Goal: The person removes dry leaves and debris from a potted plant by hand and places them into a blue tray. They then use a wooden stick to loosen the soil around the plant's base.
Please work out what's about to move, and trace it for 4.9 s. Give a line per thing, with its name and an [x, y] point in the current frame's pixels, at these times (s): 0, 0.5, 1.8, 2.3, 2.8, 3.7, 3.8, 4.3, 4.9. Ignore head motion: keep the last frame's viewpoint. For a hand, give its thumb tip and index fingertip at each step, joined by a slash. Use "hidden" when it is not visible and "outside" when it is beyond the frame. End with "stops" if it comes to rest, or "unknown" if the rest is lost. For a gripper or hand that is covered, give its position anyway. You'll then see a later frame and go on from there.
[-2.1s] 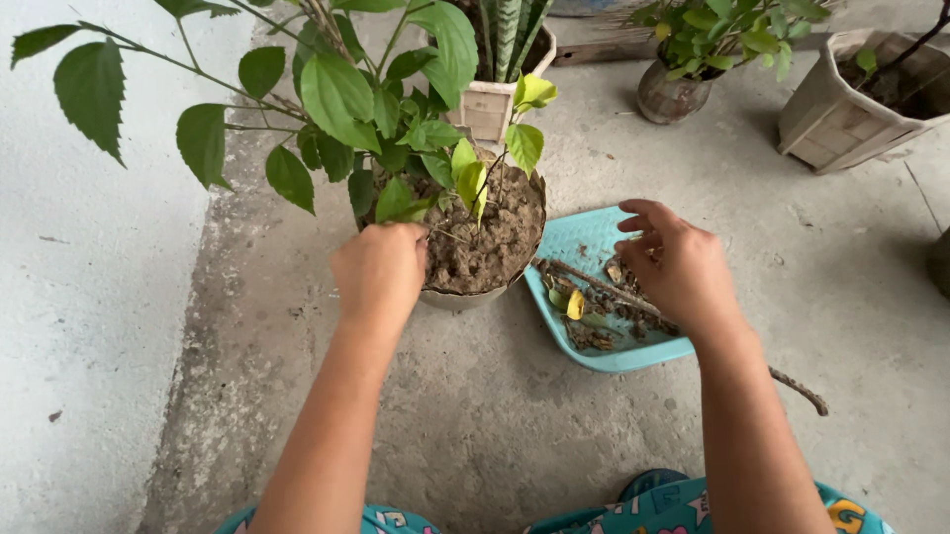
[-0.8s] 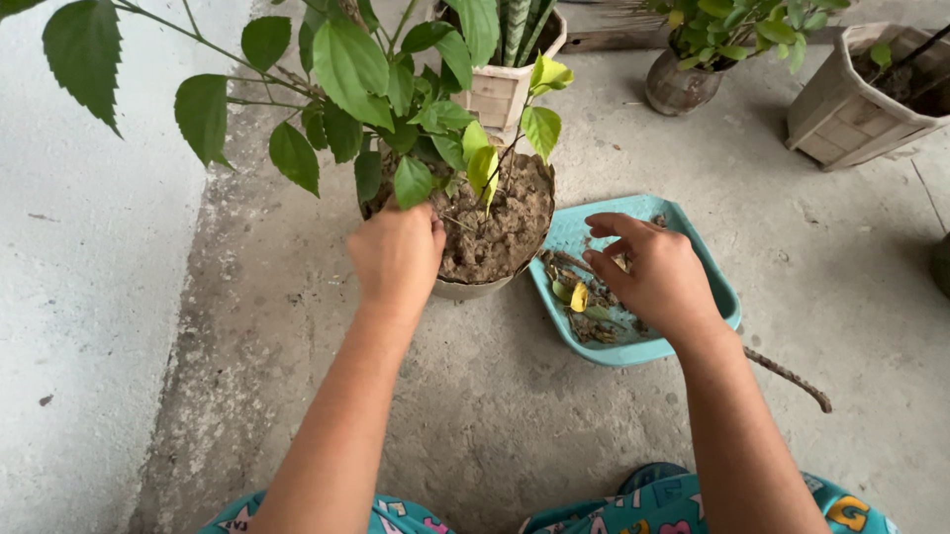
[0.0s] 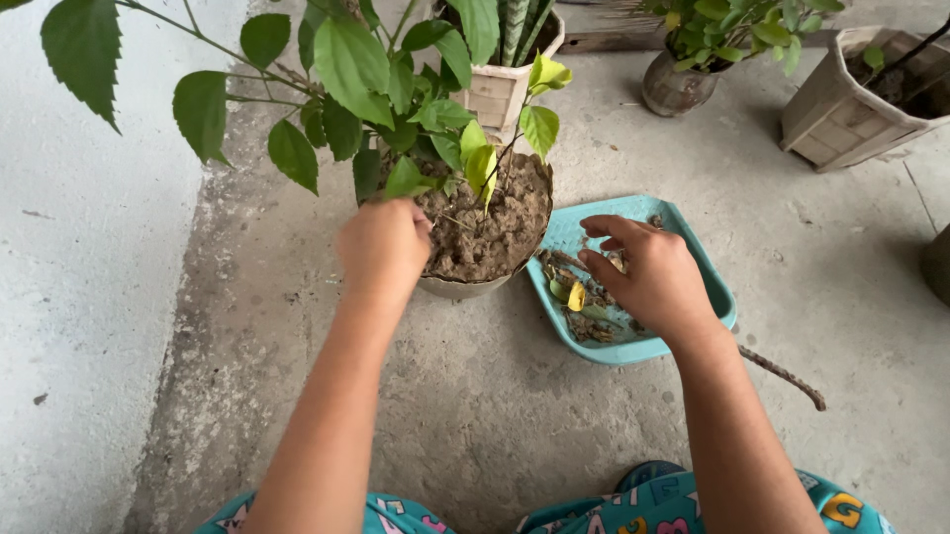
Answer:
left hand: [419, 226]/[421, 227] [432, 256]/[421, 231] [433, 235]/[427, 223] [422, 219]/[421, 215] [441, 225]/[433, 220] [427, 213]/[421, 199] [424, 214]/[419, 198] [540, 276]/[544, 279] [435, 217]/[440, 217]
right hand: [583, 256]/[586, 225] [580, 258]/[585, 226] [575, 260]/[583, 227] [576, 260]/[583, 228] [579, 260]/[581, 228] [575, 264]/[580, 232] [577, 264]/[580, 232] [554, 304]/[542, 257] [602, 270]/[600, 229]

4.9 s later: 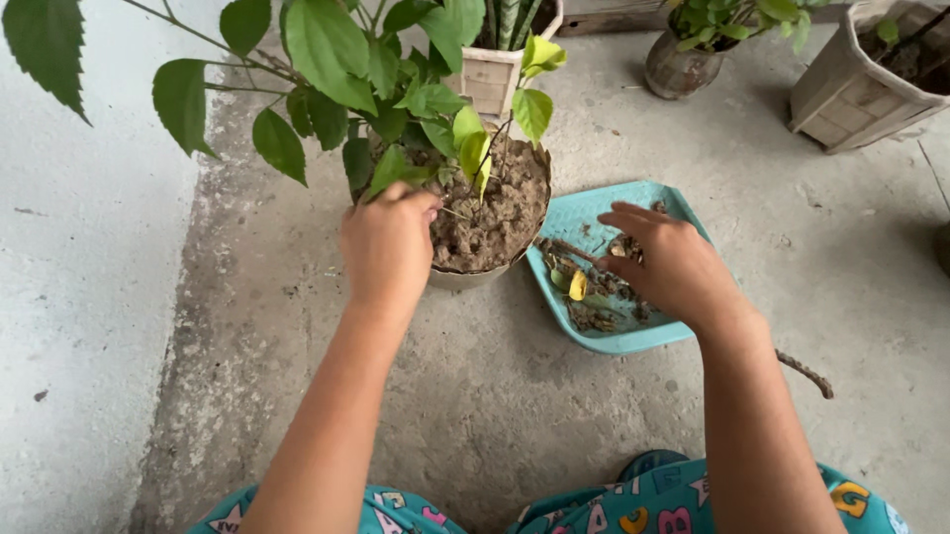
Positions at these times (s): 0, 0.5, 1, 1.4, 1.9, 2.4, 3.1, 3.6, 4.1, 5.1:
left hand: [430, 207]/[435, 207] [433, 222]/[426, 215] [419, 213]/[419, 220] [431, 258]/[430, 242] [432, 216]/[425, 207] [429, 216]/[424, 207] [441, 245]/[446, 248] [546, 251]/[553, 254] [413, 220]/[417, 212] [421, 207]/[436, 202]
right hand: [602, 259]/[599, 217] [586, 270]/[583, 221] [581, 269]/[579, 222] [579, 270]/[578, 221] [572, 270]/[576, 223] [571, 270]/[573, 227] [562, 273]/[551, 235] [568, 249]/[570, 242] [603, 238]/[603, 203] [579, 244]/[577, 219]

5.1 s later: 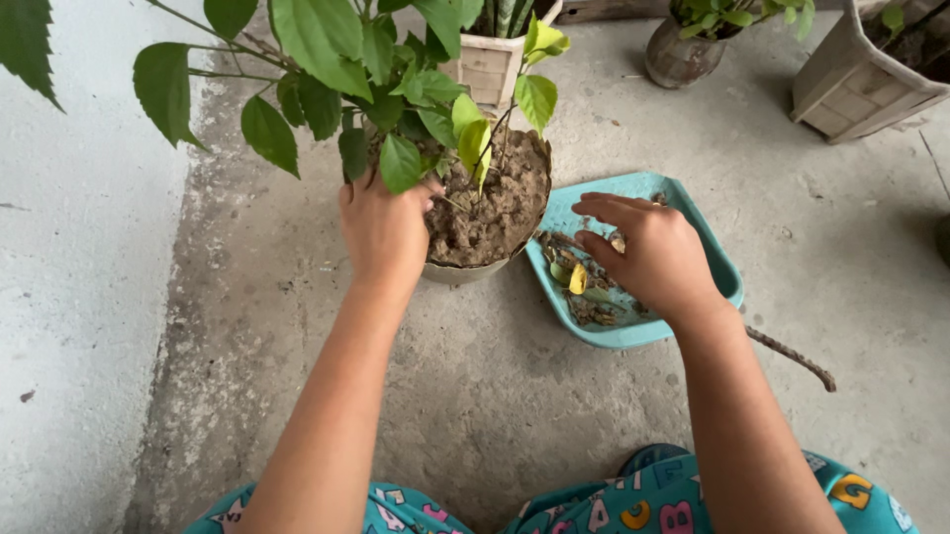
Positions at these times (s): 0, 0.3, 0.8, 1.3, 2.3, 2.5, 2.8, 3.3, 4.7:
left hand: [419, 199]/[435, 194] [428, 191]/[427, 190] [411, 202]/[412, 157] [433, 210]/[426, 180] [423, 197]/[404, 157] [416, 191]/[404, 155] [433, 201]/[432, 184] [436, 193]/[430, 190] [390, 202]/[386, 210]
right hand: [582, 237]/[580, 211] [573, 246]/[570, 216] [564, 250]/[561, 222] [562, 250]/[559, 222] [560, 250]/[555, 221] [559, 250]/[556, 222] [558, 250]/[554, 223] stops

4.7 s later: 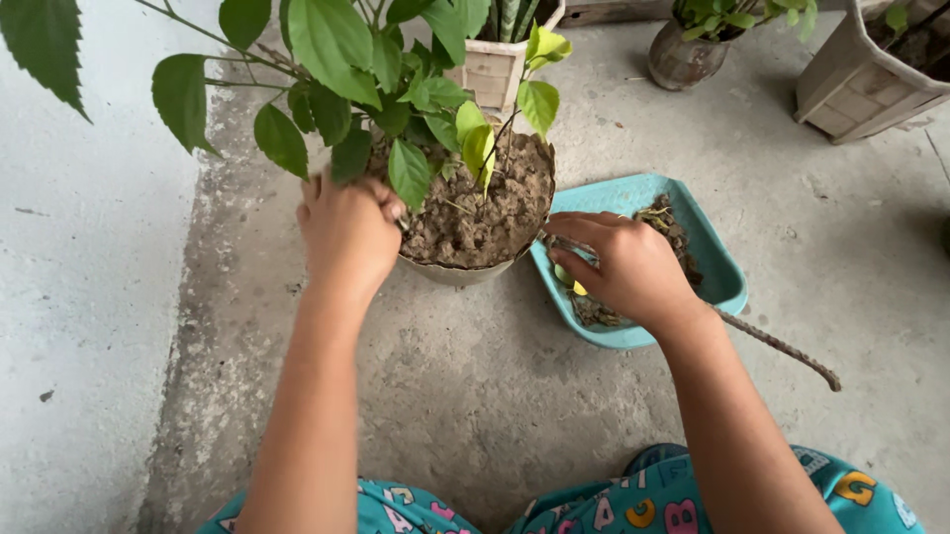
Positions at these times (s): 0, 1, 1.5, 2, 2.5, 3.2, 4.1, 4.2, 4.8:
left hand: [392, 205]/[389, 213] [389, 215]/[392, 206] [395, 220]/[424, 212] [408, 231]/[407, 222] [465, 223]/[457, 215] [448, 228]/[460, 228] [449, 253]/[449, 252] [445, 243]/[454, 253] [478, 240]/[455, 220]
right hand: [555, 256]/[549, 228] [619, 216]/[617, 169] [584, 233]/[584, 192] [584, 233]/[584, 196] [542, 256]/[542, 212] [597, 219]/[597, 210] [574, 239]/[570, 215] stops

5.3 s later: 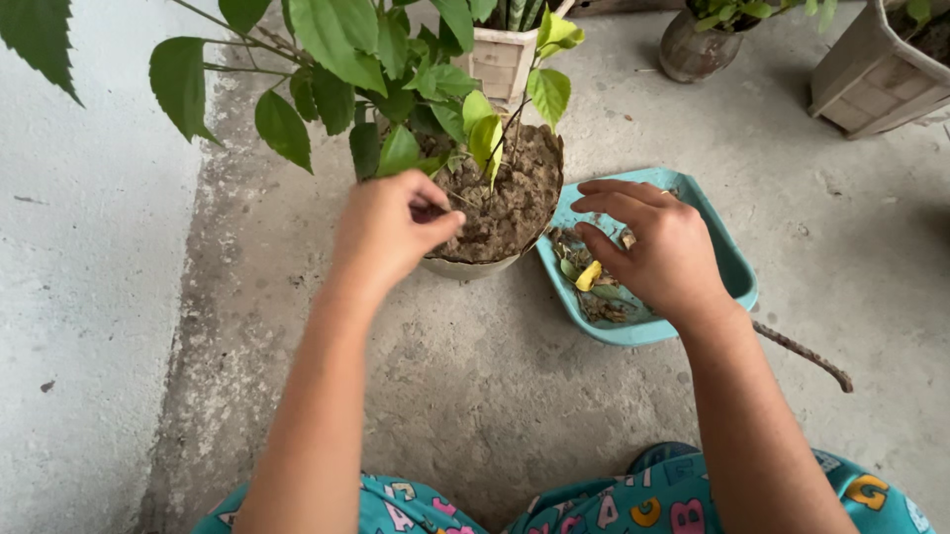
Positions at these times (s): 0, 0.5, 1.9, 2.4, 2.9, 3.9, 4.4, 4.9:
left hand: [460, 222]/[447, 212] [454, 193]/[461, 189] [416, 166]/[431, 173] [460, 197]/[472, 188] [441, 235]/[442, 230] [422, 207]/[401, 208] [426, 183]/[441, 178] [542, 258]/[541, 251]
right hand: [583, 230]/[580, 208] [582, 230]/[578, 209] [577, 231]/[576, 211] [582, 230]/[579, 212] [582, 230]/[578, 209] [577, 233]/[572, 211] [578, 230]/[575, 208] [579, 265]/[574, 211]

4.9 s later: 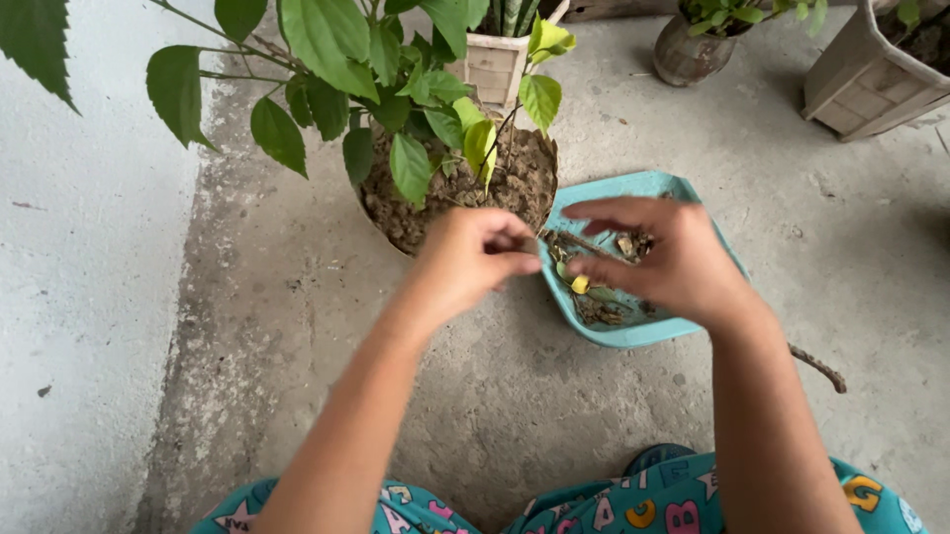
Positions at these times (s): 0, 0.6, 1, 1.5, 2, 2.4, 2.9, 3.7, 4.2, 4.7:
long wooden stick: [696, 301] [696, 301] [696, 301] [696, 301] [696, 301] [696, 301] [696, 301] [737, 272] outside [842, 236]
left hand: [537, 261]/[536, 255] [552, 241]/[548, 231] [397, 230]/[393, 226] [371, 221]/[369, 225] [460, 253]/[460, 253] [437, 270]/[448, 269] [610, 272]/[615, 269] [587, 266]/[601, 263] [561, 242]/[588, 165] [445, 227]/[447, 201]
right hand: [572, 269]/[567, 215] [602, 239]/[588, 219] [637, 243]/[619, 206] [606, 240]/[602, 207] [588, 202]/[579, 175] [565, 173]/[533, 153] [627, 219]/[622, 208] [683, 243]/[673, 232] [741, 239]/[699, 206] [724, 202]/outside

